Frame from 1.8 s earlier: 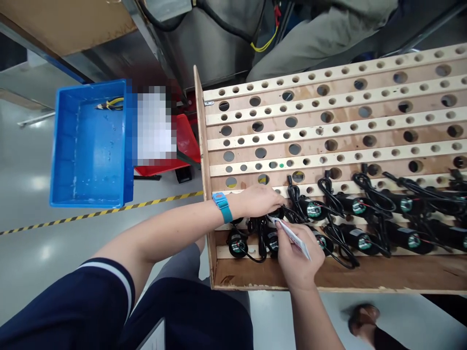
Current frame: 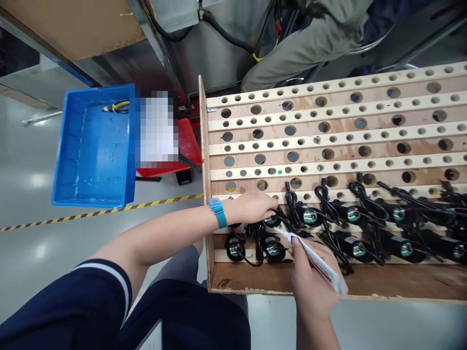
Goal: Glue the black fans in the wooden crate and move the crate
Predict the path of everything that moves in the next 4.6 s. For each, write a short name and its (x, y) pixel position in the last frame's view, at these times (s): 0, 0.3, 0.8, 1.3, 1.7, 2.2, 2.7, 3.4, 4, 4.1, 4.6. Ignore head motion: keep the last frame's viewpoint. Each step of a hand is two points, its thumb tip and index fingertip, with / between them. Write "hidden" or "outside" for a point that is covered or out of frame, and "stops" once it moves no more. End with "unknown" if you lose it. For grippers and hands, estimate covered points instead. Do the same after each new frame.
white glue tube: (317, 262) (339, 286) (272, 258) (246, 232) (243, 233) (234, 237) (234, 236) (238, 237) stops
left hand: (273, 214)/(270, 213) (236, 228)/(245, 218) (237, 209)/(233, 211) (236, 208)/(229, 208) stops
right hand: (294, 242)/(296, 244) (310, 265)/(313, 259) (253, 243)/(255, 243) (239, 223)/(237, 220) (237, 223)/(235, 221) (228, 226)/(225, 225) (229, 226)/(227, 225) (231, 225)/(229, 224) (233, 229)/(231, 228) stops

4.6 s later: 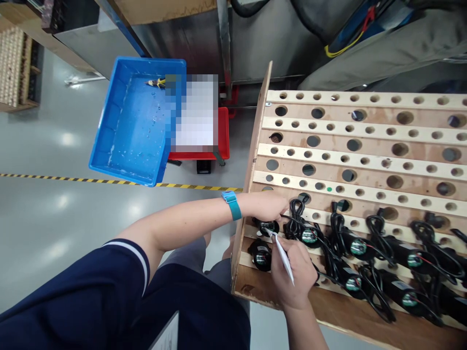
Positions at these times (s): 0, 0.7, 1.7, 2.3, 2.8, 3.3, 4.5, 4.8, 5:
white glue tube: (284, 259) (285, 258) (284, 255) outside hidden hidden hidden hidden hidden
left hand: (280, 219)/(274, 218) (280, 220)/(273, 218) (280, 220)/(273, 218) (281, 244)/(292, 241) unknown
right hand: (275, 242)/(274, 242) (276, 243)/(275, 243) (279, 245)/(277, 240) outside/(367, 349) unknown

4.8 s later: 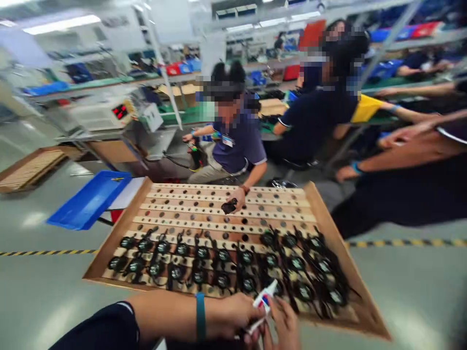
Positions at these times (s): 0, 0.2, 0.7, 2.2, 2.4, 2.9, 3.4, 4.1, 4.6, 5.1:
white glue tube: (264, 300) (310, 332) (377, 292) (310, 243) (309, 243) (312, 248) (305, 246) (305, 246) (306, 247) (318, 250)
left hand: (276, 312)/(264, 329) (319, 330)/(323, 345) (307, 259)/(308, 247) (293, 235)/(294, 235) stops
right hand: (270, 321)/(265, 302) (314, 328)/(305, 308) (359, 280)/(355, 280) (301, 238)/(303, 241) (301, 238)/(301, 239) (302, 242)/(303, 243) (297, 240)/(297, 242) (299, 241)/(298, 241) (300, 242)/(299, 241) (307, 242)/(308, 243)

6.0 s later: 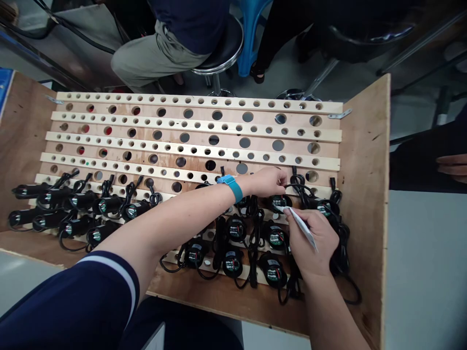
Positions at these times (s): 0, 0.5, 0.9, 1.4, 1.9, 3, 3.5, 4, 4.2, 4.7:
white glue tube: (302, 227) (304, 227) (306, 228) (341, 271) (236, 269) (194, 322) (223, 282) (295, 240) (302, 236) (285, 244)
left hand: (284, 192)/(283, 190) (283, 191)/(283, 190) (284, 191)/(284, 191) (276, 222)/(269, 233) (246, 254)/(256, 263) outside (227, 302)/(232, 295) (226, 227)/(233, 223) (237, 206)/(239, 205) (246, 188)/(246, 190)
right hand: (286, 212)/(288, 213) (291, 213)/(292, 212) (293, 213)/(294, 213) (334, 255)/(314, 245) (241, 280)/(238, 283) (173, 346)/(184, 306) (241, 283)/(241, 257) (264, 222)/(271, 217) (272, 218)/(276, 220) (254, 222)/(264, 221)

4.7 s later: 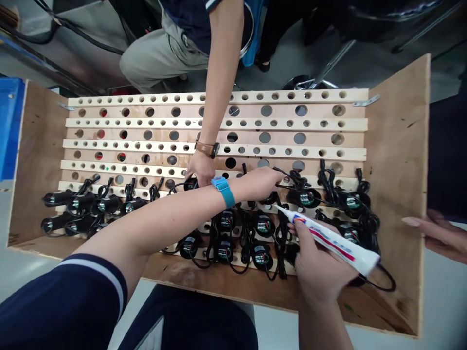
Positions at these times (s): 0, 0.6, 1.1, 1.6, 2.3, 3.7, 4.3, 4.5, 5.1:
white glue tube: (334, 243) (287, 204) (291, 206) (290, 204) (294, 204) (278, 210) (282, 210) (281, 210) (342, 251)
left hand: (277, 187)/(276, 188) (273, 186)/(272, 182) (273, 185)/(272, 181) (273, 185)/(272, 181) (273, 185)/(271, 181) (271, 184)/(269, 181) (271, 185)/(269, 181) (272, 184)/(269, 182) (268, 189)/(262, 188)
right hand: (297, 222)/(304, 220) (268, 199)/(275, 197) (273, 198)/(277, 196) (278, 197)/(280, 197) (283, 197)/(284, 198) (270, 202)/(271, 203) (274, 203)/(276, 202) (274, 204)/(276, 202) (317, 231)/(323, 229)

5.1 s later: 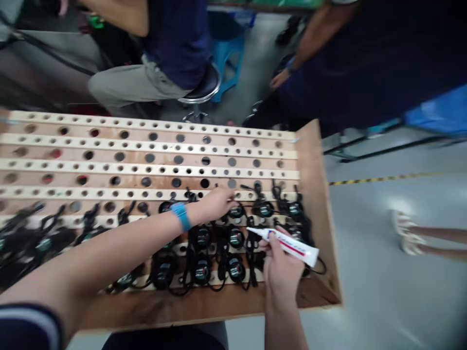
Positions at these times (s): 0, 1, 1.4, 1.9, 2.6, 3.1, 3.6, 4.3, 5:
white glue tube: (288, 245) (238, 231) (220, 217) (215, 214) (206, 215) (208, 214) (210, 219) (204, 219) (209, 218)
left hand: (237, 204)/(233, 203) (212, 202)/(215, 202) (208, 200)/(211, 200) stops
right hand: (272, 233)/(276, 231) (222, 222)/(226, 224) (210, 209)/(212, 210) (208, 206)/(208, 206) (199, 207)/(199, 209) (201, 206)/(202, 209) (203, 210)/(203, 211) (198, 212)/(198, 214) (202, 211)/(203, 213)

